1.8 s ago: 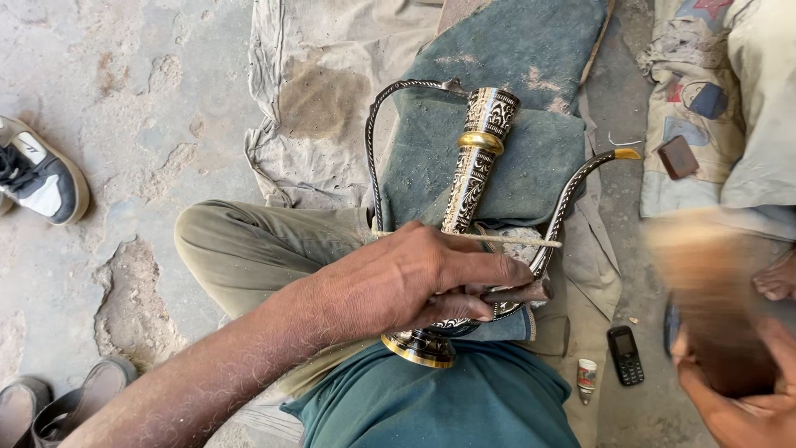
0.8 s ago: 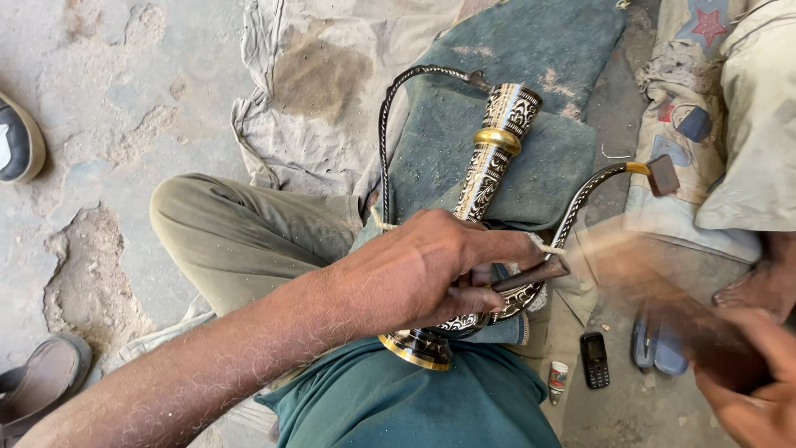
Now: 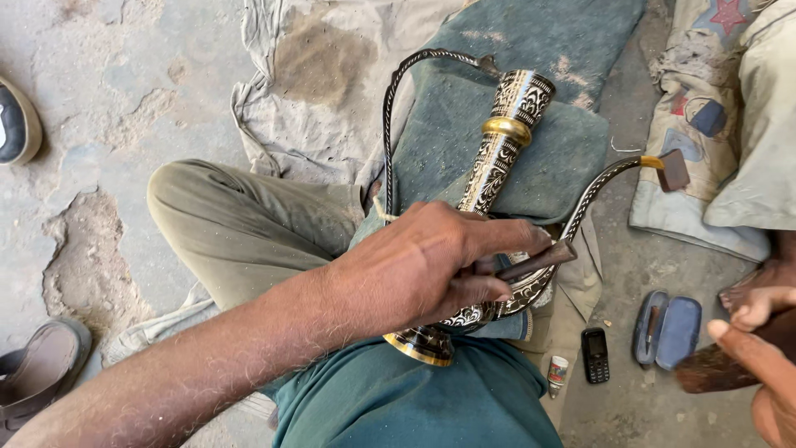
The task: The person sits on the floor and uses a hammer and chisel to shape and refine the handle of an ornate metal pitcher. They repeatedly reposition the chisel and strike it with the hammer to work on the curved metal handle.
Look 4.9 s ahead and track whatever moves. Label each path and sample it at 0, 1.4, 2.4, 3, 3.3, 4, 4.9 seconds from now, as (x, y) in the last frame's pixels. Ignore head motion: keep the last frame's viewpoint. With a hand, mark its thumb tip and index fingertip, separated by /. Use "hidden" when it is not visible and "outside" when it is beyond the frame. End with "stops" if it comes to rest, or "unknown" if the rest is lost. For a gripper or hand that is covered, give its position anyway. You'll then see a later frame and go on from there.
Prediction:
wooden mallet stick: (746, 358) (742, 316) (763, 337) (731, 318) (646, 290) (644, 199) (617, 288)
metal chisel: (535, 264) (528, 266) (531, 278) (534, 242) (492, 243) (469, 281) (476, 285)
left hand: (507, 301)/(545, 246) (498, 302)/(534, 249) (512, 312)/(555, 256) (517, 284)/(562, 222) (492, 289)/(495, 237) (484, 319)/(466, 281) (474, 330)/(482, 268)
right hand: (701, 340)/(719, 312) (670, 347)/(695, 296) (695, 341)/(703, 316) (649, 361)/(669, 336) (610, 352)/(631, 315) (757, 288)/(732, 222) (646, 372)/(652, 303)

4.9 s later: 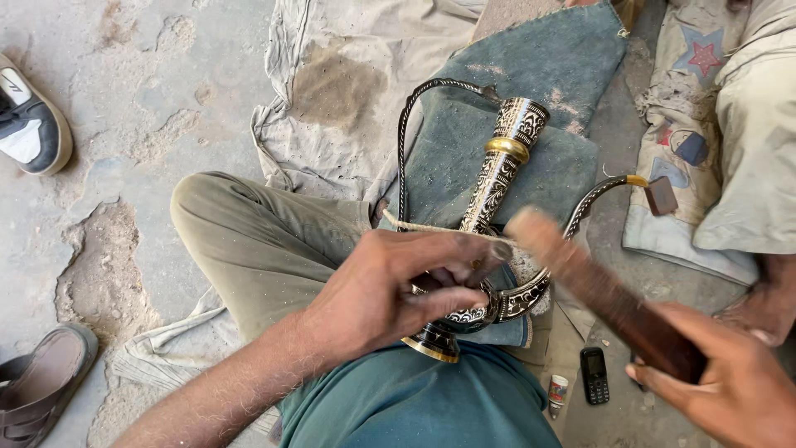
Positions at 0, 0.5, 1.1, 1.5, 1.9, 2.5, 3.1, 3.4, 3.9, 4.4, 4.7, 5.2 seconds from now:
wooden mallet stick: (606, 296) (721, 283) (743, 289) (716, 350) (700, 323) (667, 350) (750, 413) (678, 379) (772, 412) (722, 399) (706, 381) (655, 356)
metal chisel: (483, 268) (519, 297) (513, 284) (506, 285) (511, 291) (518, 292) (530, 297) (528, 299) (534, 303) (531, 288) (521, 275) (522, 298)
left hand: (480, 306)/(488, 253) (500, 327)/(543, 278) (483, 315)/(526, 270) (476, 316)/(529, 275) (472, 317)/(535, 277) (476, 315)/(553, 274) (488, 317)/(563, 287) (490, 319)/(571, 291) (488, 319)/(566, 299) (495, 307)/(555, 277) (495, 310)/(532, 259) (499, 321)/(544, 286)
right hand: (633, 373)/(637, 309) (672, 348)/(691, 316) (636, 342)/(664, 320) (639, 329)/(672, 326) (650, 360)/(675, 338) (637, 373)/(657, 346) (647, 375)/(674, 377) (640, 370)/(671, 370) (663, 386)/(673, 380) (621, 371)/(656, 370) (630, 374)/(668, 361) (668, 372)/(702, 355)

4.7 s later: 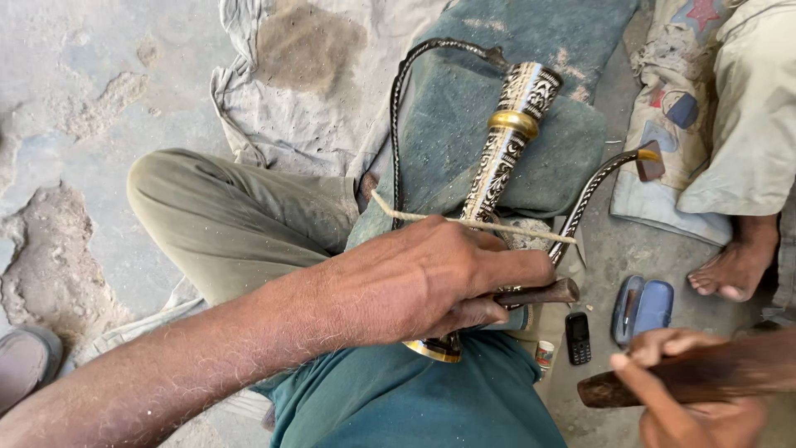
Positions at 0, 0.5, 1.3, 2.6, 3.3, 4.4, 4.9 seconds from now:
wooden mallet stick: (703, 373) (651, 347) (723, 394) (649, 90) (599, 193) (583, 162) (575, 198)
metal chisel: (535, 295) (537, 321) (537, 327) (472, 237) (467, 241) (474, 229) (477, 233)
left hand: (506, 333)/(547, 278) (511, 347)/(561, 308) (504, 348)/(569, 319) (495, 275)/(467, 244) (490, 272)/(455, 261) (490, 263)/(474, 229) (490, 264)/(476, 222)
right hand: (626, 365)/(666, 353) (663, 361)/(699, 347) (657, 367)/(690, 346) (670, 213)/(663, 185) (672, 217)/(633, 172) (662, 219)/(615, 179) (645, 224)/(616, 185)

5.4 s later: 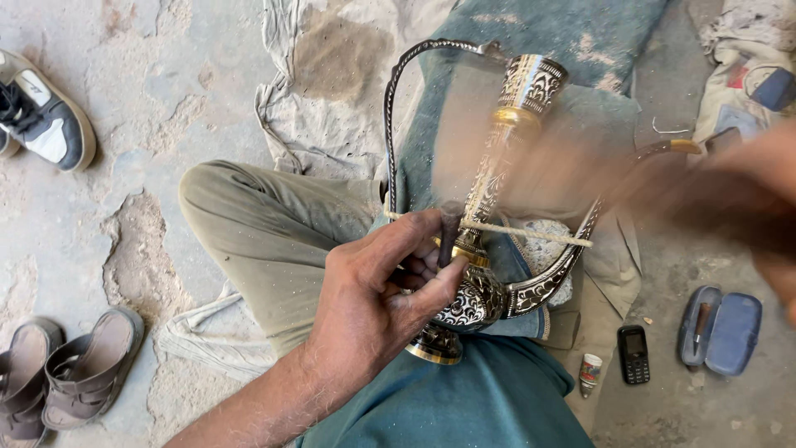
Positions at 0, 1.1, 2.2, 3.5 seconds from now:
wooden mallet stick: (622, 184) (642, 177) (742, 79) hidden
metal chisel: (448, 239) (447, 250) (442, 249) (482, 287)
left hand: (460, 269)/(450, 222) (461, 275)/(447, 239) (462, 284)/(433, 264) (476, 329)/(507, 284)
right hand: (698, 211)/(682, 174) (712, 219)/(711, 193) (702, 247)/(691, 165) unknown

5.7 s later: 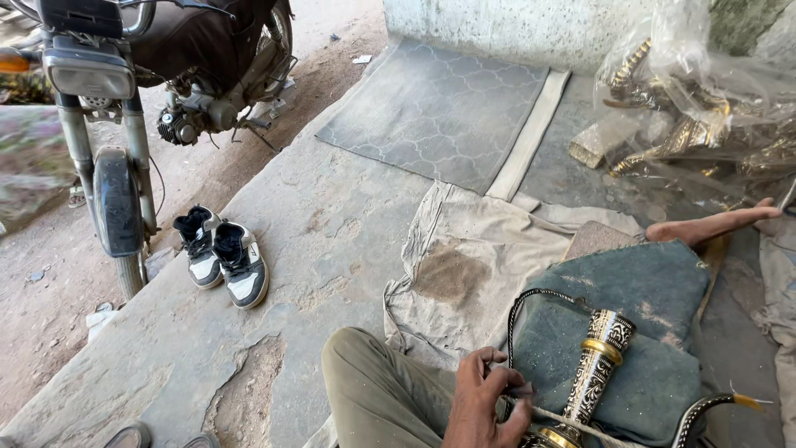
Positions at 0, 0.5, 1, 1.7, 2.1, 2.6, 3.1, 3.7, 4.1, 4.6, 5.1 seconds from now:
metal chisel: (512, 393) (516, 398) (500, 402) (491, 408) (545, 421) (636, 443) outside outside outside outside outside
ornate metal pitcher: (576, 408) (576, 408) (567, 401) (587, 424) stops
left hand: (524, 402)/(520, 385) (536, 409)/(520, 403) (530, 398)/(518, 395) (509, 416)/(504, 413) (423, 397)/(428, 384) outside outside outside outside outside outside

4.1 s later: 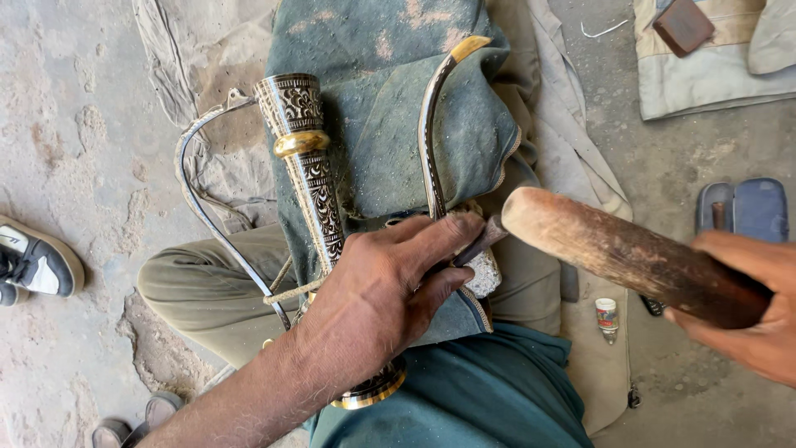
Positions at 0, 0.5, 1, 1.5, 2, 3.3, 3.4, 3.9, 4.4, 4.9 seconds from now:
wooden mallet stick: (637, 258) (699, 272) (570, 312) (545, 320) (723, 329) (606, 257) (688, 202) (686, 216) (586, 267) (594, 269)
metal chisel: (478, 244) (412, 355) (446, 336) (476, 330) (433, 265) (444, 274) (447, 270) (453, 278) (453, 283) (456, 285)
left hand: (466, 282)/(481, 227) (472, 367)/(466, 329) (456, 377)/(466, 322) (467, 379)/(475, 311) (437, 305)/(412, 278) (444, 309)/(451, 255) (444, 309)/(451, 256) (446, 315)/(459, 258) stops
right hand: (667, 298)/(693, 258) (612, 367)/(601, 316) (570, 407)/(531, 342) (552, 443)/(502, 351) (619, 361)/(641, 304) (670, 311)/(669, 246) (667, 299)/(676, 246) (650, 314)/(646, 258) (649, 326)/(646, 273) (650, 318)/(658, 276)

